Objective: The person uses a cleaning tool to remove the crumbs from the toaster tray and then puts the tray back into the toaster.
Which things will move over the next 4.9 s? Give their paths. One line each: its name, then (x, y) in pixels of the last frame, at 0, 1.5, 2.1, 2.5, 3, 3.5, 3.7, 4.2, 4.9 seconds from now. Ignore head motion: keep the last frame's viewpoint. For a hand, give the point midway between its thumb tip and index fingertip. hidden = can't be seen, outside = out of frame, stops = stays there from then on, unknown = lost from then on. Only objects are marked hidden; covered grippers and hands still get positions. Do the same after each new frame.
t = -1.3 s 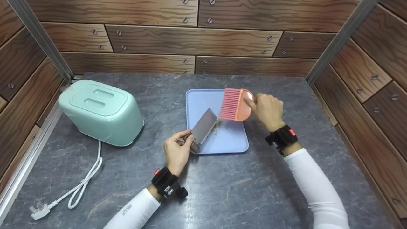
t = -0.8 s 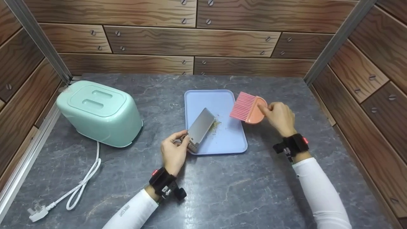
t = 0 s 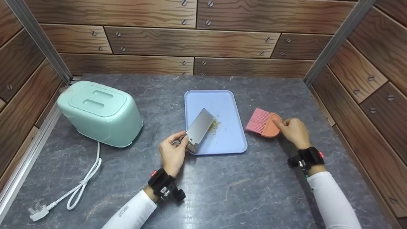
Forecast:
right hand: (283, 128) (282, 133) (280, 127) (262, 121) (238, 126) (222, 138) (216, 140) (206, 142) (208, 141)

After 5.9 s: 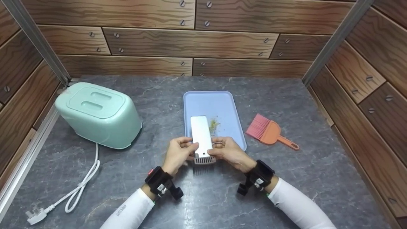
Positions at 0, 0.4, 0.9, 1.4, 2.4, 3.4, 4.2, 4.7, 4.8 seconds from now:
metal toaster crumb tray: (202, 139) (200, 140) (192, 136) (188, 135) (185, 140) (166, 147) (158, 143) (155, 143) (154, 143)
left hand: (203, 145) (206, 147) (200, 144) (199, 143) (181, 142) (153, 125) (134, 116) stops
right hand: (212, 150) (212, 151) (215, 146) (212, 144) (207, 147) (189, 150) (181, 145) (177, 146) (177, 146)

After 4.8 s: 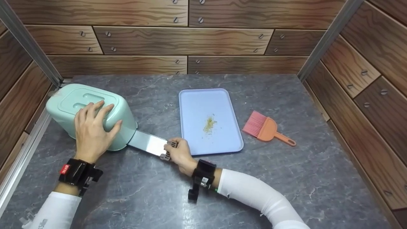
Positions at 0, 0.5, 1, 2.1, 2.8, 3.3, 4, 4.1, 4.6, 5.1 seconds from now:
metal toaster crumb tray: (150, 144) (148, 144) (144, 142) (139, 140) (138, 139) (136, 140) stops
right hand: (173, 146) (170, 145) (165, 144) (157, 139) (152, 138) (147, 138) (142, 136) stops

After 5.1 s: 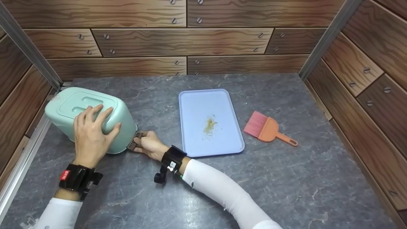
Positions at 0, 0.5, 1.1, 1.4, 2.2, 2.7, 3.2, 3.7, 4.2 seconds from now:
right hand: (140, 141) (143, 141) (142, 141) (141, 141) (141, 141) (141, 142) (140, 143) (141, 141) (149, 139)

